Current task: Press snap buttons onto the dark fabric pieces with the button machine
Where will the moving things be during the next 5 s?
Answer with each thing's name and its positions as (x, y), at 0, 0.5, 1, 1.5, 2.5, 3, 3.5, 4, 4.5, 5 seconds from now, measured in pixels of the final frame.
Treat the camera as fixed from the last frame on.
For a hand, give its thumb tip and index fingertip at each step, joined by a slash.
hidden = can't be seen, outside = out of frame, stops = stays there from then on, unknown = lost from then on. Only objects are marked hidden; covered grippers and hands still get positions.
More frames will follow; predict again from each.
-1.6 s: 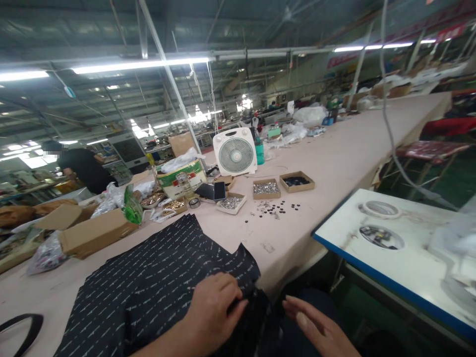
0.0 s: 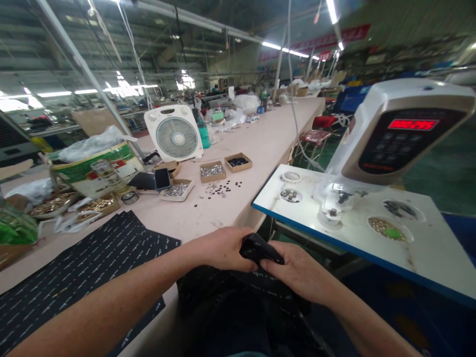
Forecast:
dark printed fabric piece: (245, 296) (253, 294) (255, 282) (248, 272) (270, 245) (268, 261) (267, 279) (265, 300) (261, 313) (261, 316)
small metal snap part: hidden hidden hidden hidden hidden (231, 189) (231, 193) (273, 279) (267, 310) (264, 319)
left hand: (253, 267)/(254, 251) (253, 269)/(251, 268) (256, 263)/(260, 259) (248, 246)/(255, 247) (257, 257)/(256, 259) unknown
right hand: (265, 262)/(266, 269) (267, 259)/(267, 261) (264, 249)/(266, 253) (263, 250)/(253, 242) (241, 214)/(242, 213) (232, 189)/(231, 191) (232, 192)/(232, 195) (271, 280)/(275, 281) (270, 316)/(269, 307) (270, 324)/(263, 309)

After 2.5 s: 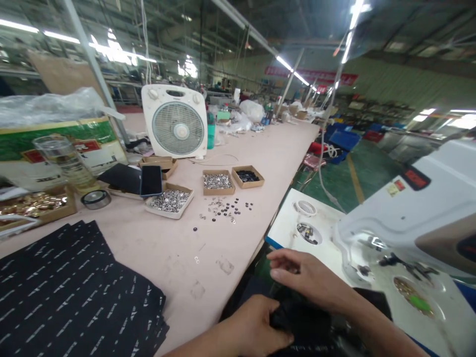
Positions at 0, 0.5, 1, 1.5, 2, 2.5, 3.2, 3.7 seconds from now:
dark printed fabric piece: (305, 322) (306, 353) outside outside outside outside outside outside
small metal snap part: hidden (240, 211) (245, 221) outside outside outside hidden hidden
right hand: (271, 271)/(266, 262) (242, 212)/(240, 213) (247, 219)/(245, 224) outside outside outside outside outside

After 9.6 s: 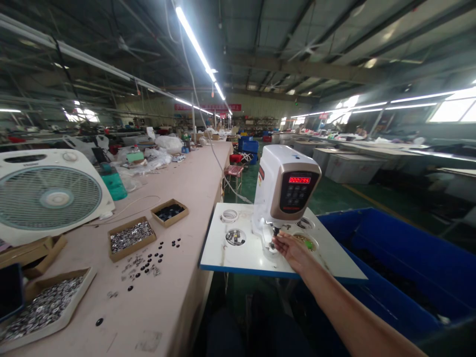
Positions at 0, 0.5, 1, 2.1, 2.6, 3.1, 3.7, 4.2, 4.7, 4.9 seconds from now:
dark printed fabric piece: hidden outside outside outside outside (296, 340) (283, 287) stops
right hand: (274, 237)/(279, 234) outside/(253, 335) outside outside/(295, 351) (295, 322)/(300, 341) (295, 289)/(291, 299) (278, 240)/(281, 248) (276, 238)/(277, 245) stops

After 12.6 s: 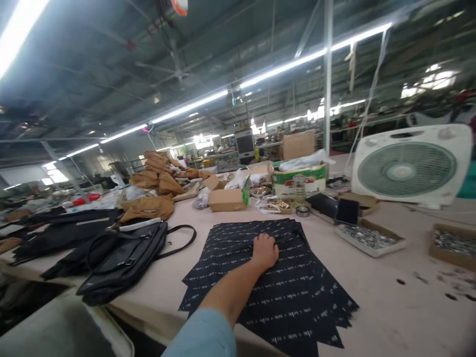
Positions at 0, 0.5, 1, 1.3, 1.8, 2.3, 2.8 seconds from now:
dark printed fabric piece: (260, 278) (260, 277) (307, 339) outside hidden hidden hidden
left hand: (277, 246)/(274, 245) (279, 249)/(279, 250) outside outside/(443, 345) unknown

